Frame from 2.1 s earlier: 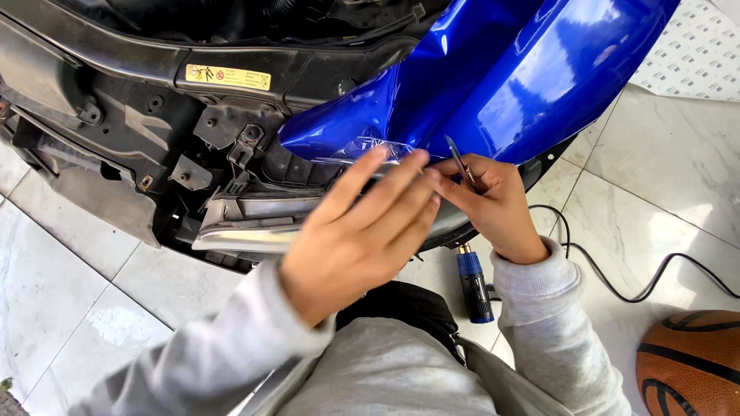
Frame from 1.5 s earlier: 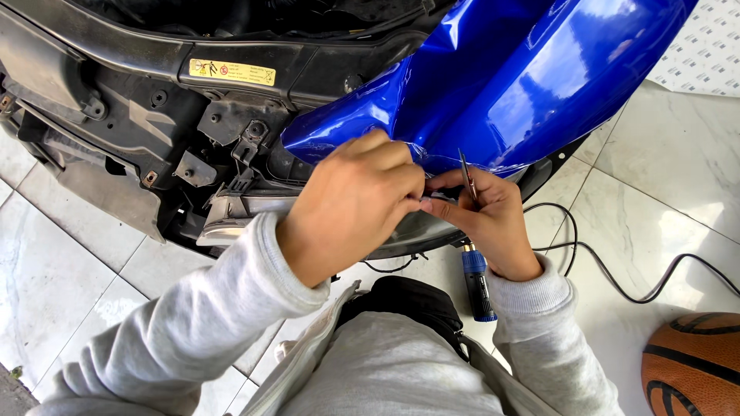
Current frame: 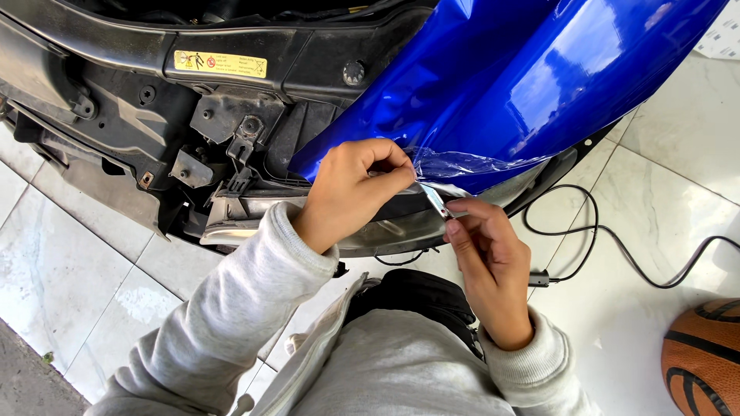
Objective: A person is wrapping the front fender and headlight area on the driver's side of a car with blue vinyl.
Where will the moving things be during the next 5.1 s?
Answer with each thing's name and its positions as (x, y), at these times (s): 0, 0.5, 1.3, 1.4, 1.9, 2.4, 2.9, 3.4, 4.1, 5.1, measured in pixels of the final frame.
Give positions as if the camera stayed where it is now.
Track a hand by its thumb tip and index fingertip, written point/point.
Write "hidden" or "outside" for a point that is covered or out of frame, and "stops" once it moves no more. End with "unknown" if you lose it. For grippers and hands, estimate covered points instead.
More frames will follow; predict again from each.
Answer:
metal utility knife: (445, 213) (431, 197) (721, 71) (643, 133) (473, 190) (447, 173) (422, 185) (450, 179) (459, 164) (455, 227)
blue vinyl wrap sheet: (509, 92) (496, 84) (484, 96) (487, 93) (503, 98) (505, 94) (483, 89) (484, 86) (483, 103) (500, 104)
left hand: (412, 168)/(415, 177) (410, 172)/(414, 174) (416, 186)/(423, 160) (417, 188)/(426, 172) (420, 198)/(418, 199) (431, 214)/(420, 123) (417, 199)/(411, 104) (402, 197)/(410, 161) (403, 202)/(412, 140) (407, 183)/(407, 190)
right hand: (452, 222)/(448, 199) (427, 185)/(425, 181) (641, 70)/(641, 47) (608, 124)/(610, 120) (440, 200)/(444, 193) (430, 185)/(433, 183) (429, 184)/(424, 180) (424, 194)/(422, 188) (431, 194)/(437, 185) (441, 225)/(446, 208)

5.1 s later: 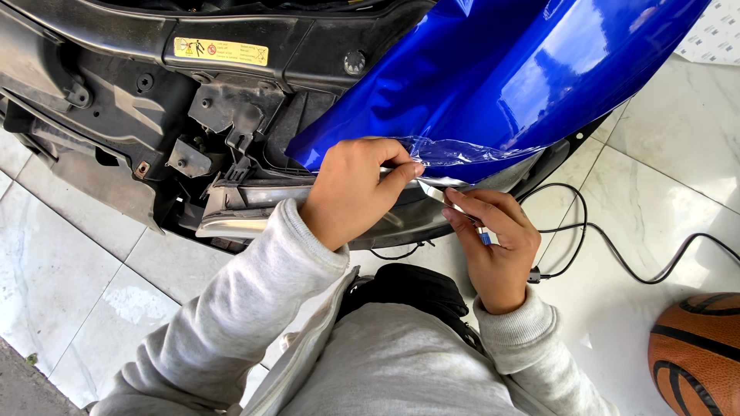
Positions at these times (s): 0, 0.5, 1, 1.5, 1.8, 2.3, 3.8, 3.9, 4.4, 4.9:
metal utility knife: (458, 209) (459, 204) (457, 202) (455, 201) (473, 199) (447, 215) (471, 232) (472, 234) (446, 232) (423, 161)
blue vinyl wrap sheet: (503, 87) (500, 85) (496, 91) (492, 94) (493, 93) (489, 92) (491, 86) (494, 84) (507, 78) (498, 55)
left hand: (412, 165)/(412, 173) (410, 160)/(409, 171) (411, 160)/(410, 172) (415, 184)/(417, 171) (411, 181)/(417, 171) (415, 178)/(420, 173) (410, 205)/(405, 205) (406, 199)/(413, 203) (406, 209)/(395, 224) (342, 189)/(341, 206)
right hand: (444, 208)/(449, 190) (448, 201)/(453, 186) (447, 200)/(453, 185) (449, 205)/(459, 190) (459, 204)/(460, 190) (436, 177)/(435, 178) (441, 207)/(447, 198) (439, 206)/(451, 194) (429, 191)/(427, 192) (388, 143)/(392, 144)

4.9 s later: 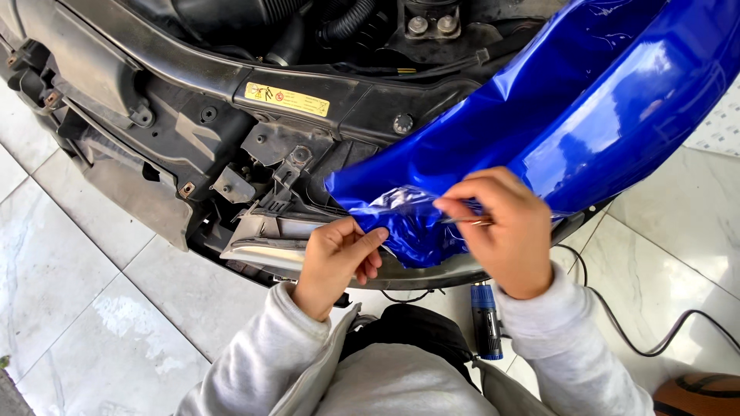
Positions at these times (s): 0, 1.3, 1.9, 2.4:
metal utility knife: (469, 220) (472, 323) (465, 318) (482, 346)
blue vinyl wrap sheet: (543, 139) (579, 172) (617, 186) (631, 191)
left hand: (384, 232)/(379, 248) (427, 245)/(450, 239) (457, 259)/(472, 233) (469, 252)/(484, 214)
right hand: (439, 199)/(442, 201) (498, 258)/(445, 260) (472, 261)/(488, 293) (509, 280)/(507, 300)

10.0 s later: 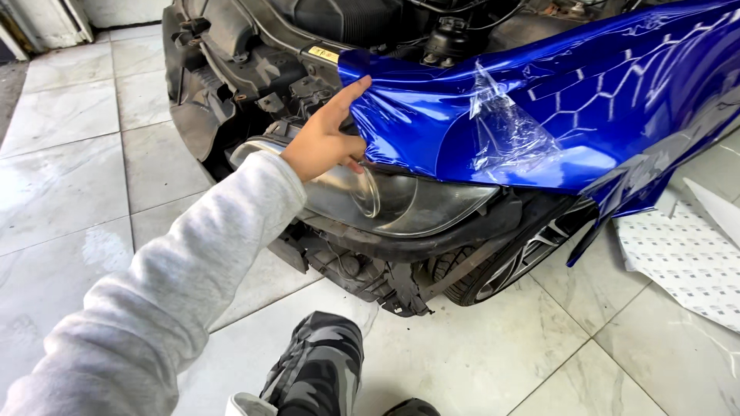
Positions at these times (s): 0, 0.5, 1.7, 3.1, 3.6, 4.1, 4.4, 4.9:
blue vinyl wrap sheet: (532, 116) (490, 112) (448, 80) (437, 102) (439, 102) (441, 98) (453, 96) (442, 90)
left hand: (357, 151)/(365, 79) (366, 150)/(369, 79) (326, 90)/(343, 81) (328, 133)/(354, 130) (327, 135)/(353, 131) (331, 132)/(355, 130) (333, 131)/(356, 128) (353, 129)/(360, 99)

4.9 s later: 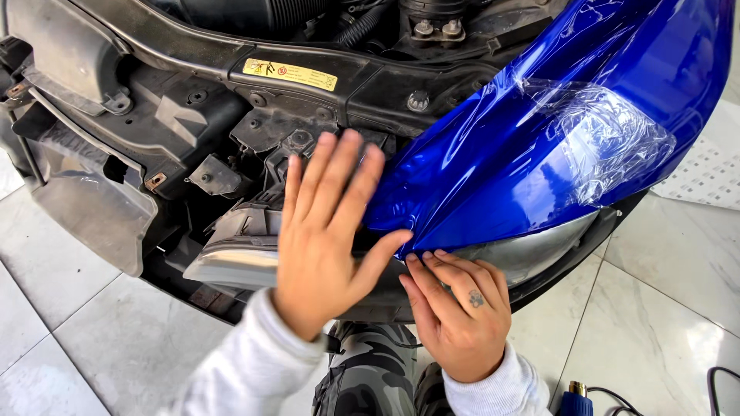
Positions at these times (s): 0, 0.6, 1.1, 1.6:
blue vinyl wrap sheet: (567, 133) (603, 126) (610, 119) (596, 108)
left hand: (409, 234)/(403, 176) (495, 161)/(426, 148) (474, 149)/(430, 138) (480, 125)/(420, 147)
right hand: (403, 274)/(410, 262) (418, 276)/(421, 268) (416, 280)/(418, 270) (417, 266)/(425, 256)

